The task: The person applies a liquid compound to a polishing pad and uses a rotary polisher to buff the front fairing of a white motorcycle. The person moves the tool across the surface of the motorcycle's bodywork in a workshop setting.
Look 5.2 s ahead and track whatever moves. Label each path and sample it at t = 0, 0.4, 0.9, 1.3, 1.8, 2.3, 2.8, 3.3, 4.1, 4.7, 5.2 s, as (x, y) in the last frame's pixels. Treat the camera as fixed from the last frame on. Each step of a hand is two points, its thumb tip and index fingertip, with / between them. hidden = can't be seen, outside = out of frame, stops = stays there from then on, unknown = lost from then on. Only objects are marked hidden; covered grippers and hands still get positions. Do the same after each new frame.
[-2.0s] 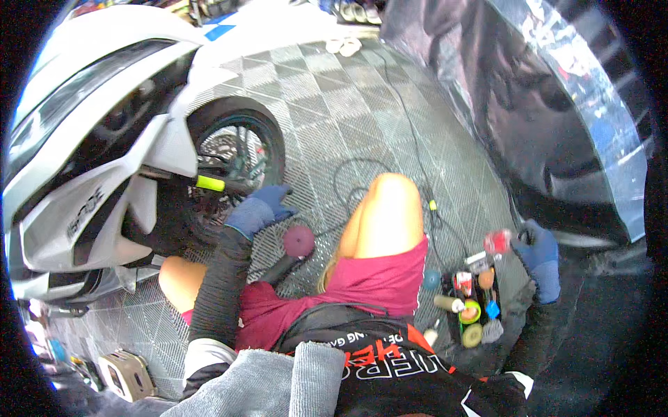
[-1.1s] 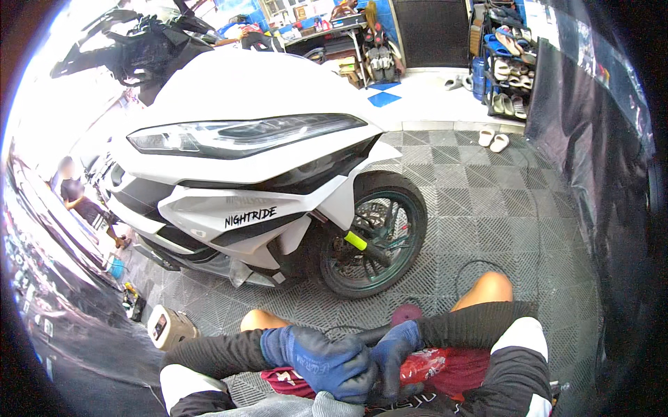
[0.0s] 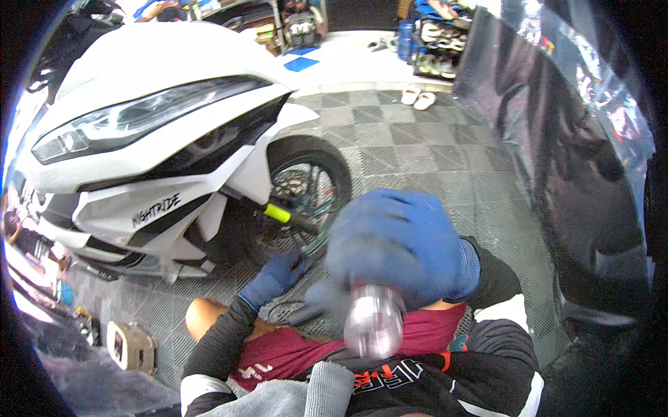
clear plastic bottle of red drink: (376, 311) (273, 294) (133, 324) (92, 389) hidden outside hidden hidden hidden (356, 321) (443, 293)
left hand: (306, 265)/(303, 259) (323, 292)/(316, 284) (319, 297)/(317, 292) (323, 297)/(315, 293) (322, 301)/(313, 293) (323, 301)/(318, 292) (325, 297)/(327, 284) (324, 297)/(331, 285) (328, 291)/(335, 280) (327, 341)/(323, 299) (410, 331)/(427, 309)
right hand: (342, 292)/(327, 264) (232, 338)/(211, 356) (135, 354)/(89, 363) unknown

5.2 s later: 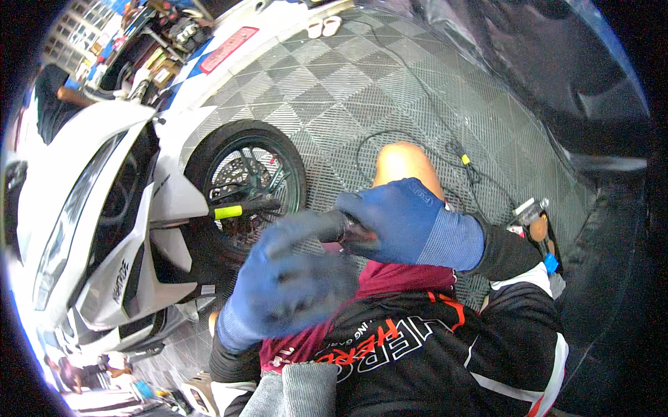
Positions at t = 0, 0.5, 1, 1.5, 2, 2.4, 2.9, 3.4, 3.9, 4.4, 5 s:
clear plastic bottle of red drink: (358, 231) (482, 281) (546, 266) (564, 269) (553, 271) (553, 271) hidden hidden hidden hidden hidden
cream polishing compound squeeze bottle: hidden hidden (486, 312) (486, 312) (473, 312) (501, 276) (564, 12) (300, 156) (291, 172) (328, 112) (396, 75)
black rotary polisher with purple pad: (328, 250) (328, 250) (328, 250) (328, 250) (318, 245) (315, 223) (277, 228) (290, 219) (288, 226) (290, 224) (287, 234)
left hand: (344, 289)/(347, 257) (374, 292)/(389, 268) (344, 167)/(358, 144) (297, 259)/(294, 246) (343, 266)/(335, 254) (340, 245)/(330, 223) (305, 234)/(287, 204) (310, 237)/(292, 204) (308, 241)/(291, 207) (306, 240)/(288, 209) (302, 239)/(284, 212)
right hand: (351, 240)/(349, 209) (402, 318)/(376, 291) (561, 234)/(559, 233) (582, 270)/(586, 277) (496, 313)/(492, 311) (478, 295)/(478, 288) (569, 44)/(518, 29) (317, 178)/(302, 139) (306, 193)/(297, 153) (335, 124)/(327, 95) (446, 38)/(382, 58)

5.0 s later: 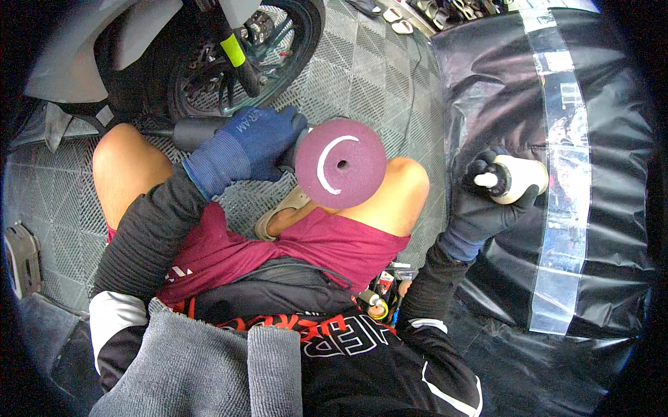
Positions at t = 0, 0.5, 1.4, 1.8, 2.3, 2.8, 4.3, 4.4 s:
cream polishing compound squeeze bottle: (516, 178) hidden hidden (393, 249) hidden hidden hidden hidden
black rotary polisher with purple pad: (290, 151) (299, 167) (313, 185) (363, 181) (332, 171) (439, 105) hidden hidden
left hand: (282, 165)/(299, 126) (296, 187)/(309, 148) (304, 198)/(324, 161) (256, 183)/(268, 146) (274, 185)/(283, 155) (432, 172)/(446, 110) unknown
right hand: (540, 194)/(513, 158) (409, 212)/(406, 210) (379, 251)/(384, 250) (390, 247)/(398, 245) (387, 232)/(392, 232) (369, 182)/(366, 132) unknown

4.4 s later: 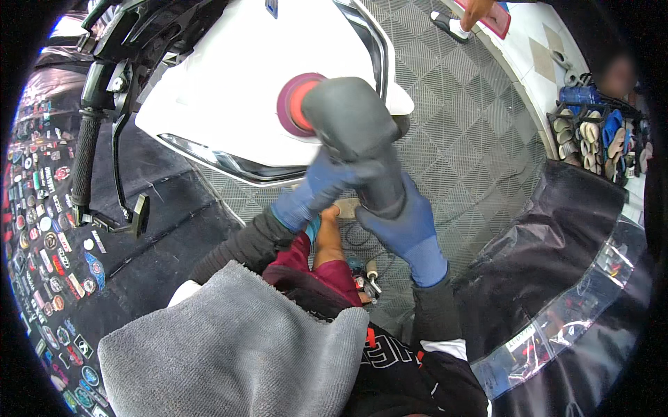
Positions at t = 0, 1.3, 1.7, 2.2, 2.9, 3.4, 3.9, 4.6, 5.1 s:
black rotary polisher with purple pad: (360, 138) (410, 191) (372, 131) (423, 193) (373, 108) (366, 88) (374, 69) (351, 43) (322, 55)
left hand: (385, 170)/(384, 143) (425, 219)/(420, 188) (406, 169)/(393, 124) (431, 221)/(432, 195) (397, 135)/(397, 115) (370, 109)/(400, 63) (378, 112)/(400, 53) (372, 46)/(378, 44) (348, 104)/(348, 48)
right hand: (362, 211)/(385, 176) (400, 242)/(414, 212) (390, 199)/(407, 159) (409, 238)/(424, 216) (377, 187)/(387, 157) (415, 163)/(442, 113) (423, 151)/(445, 96) (372, 128)/(381, 101) (350, 139)/(371, 84)

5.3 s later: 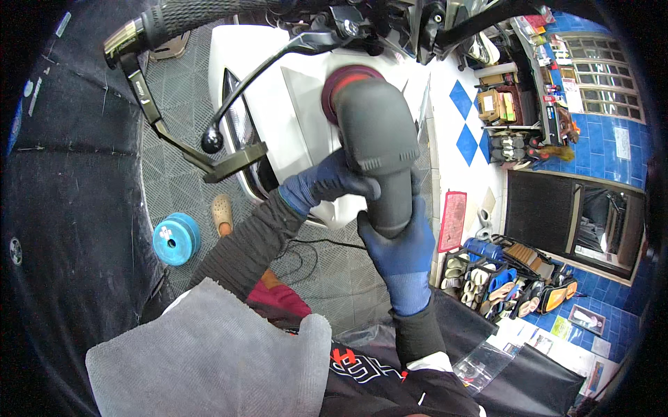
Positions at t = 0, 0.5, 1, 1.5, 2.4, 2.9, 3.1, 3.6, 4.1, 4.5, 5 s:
black rotary polisher with purple pad: (380, 146) (376, 140) (338, 156) (277, 176) (263, 150) (257, 156) (294, 186) (362, 179) (359, 165) (365, 175) (393, 180)
left hand: (382, 192)/(401, 152) (362, 197)/(417, 149) (352, 213)/(378, 159) (276, 243)/(317, 173) (259, 186)/(311, 146) (231, 189)/(309, 146) (300, 238)/(336, 182) (372, 239)/(392, 185) (377, 210)/(390, 165) (374, 212)/(382, 159) (408, 222)/(405, 189)
right hand: (365, 212)/(402, 190) (365, 215)/(410, 184) (345, 234)/(380, 199) (290, 251)/(325, 208) (275, 260)/(293, 214) (267, 259)/(291, 209) (292, 277)/(310, 235) (343, 261)/(370, 231) (346, 250)/(381, 216) (343, 259)/(374, 228) (344, 262)/(362, 238)

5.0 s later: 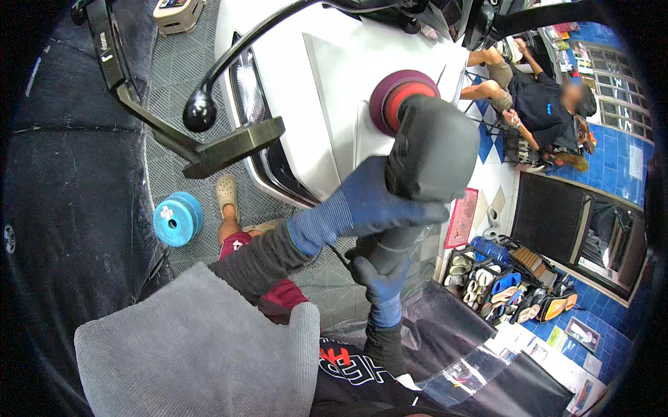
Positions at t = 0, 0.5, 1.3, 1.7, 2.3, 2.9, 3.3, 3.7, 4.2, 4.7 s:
black rotary polisher with purple pad: (421, 175) (408, 203) (417, 199) (425, 200) (410, 231) (406, 203) (406, 188) (397, 244) (382, 225) (396, 219)
left hand: (440, 227)/(435, 188) (422, 248)/(418, 214) (442, 232)/(426, 206) (448, 232)/(432, 208) (427, 260)/(408, 228) (427, 242)/(381, 217) (429, 228)/(380, 204) (413, 272)/(400, 235) (386, 273)/(394, 239) (404, 269)/(399, 235)
right hand: (357, 260)/(378, 235) (353, 279)/(374, 253) (396, 309)/(398, 275) (401, 308)/(400, 273) (380, 317)/(380, 290) (387, 306)/(369, 276) (386, 296)/(358, 266) (361, 315)/(370, 289) (349, 282)/(379, 256) (352, 286)/(369, 267)

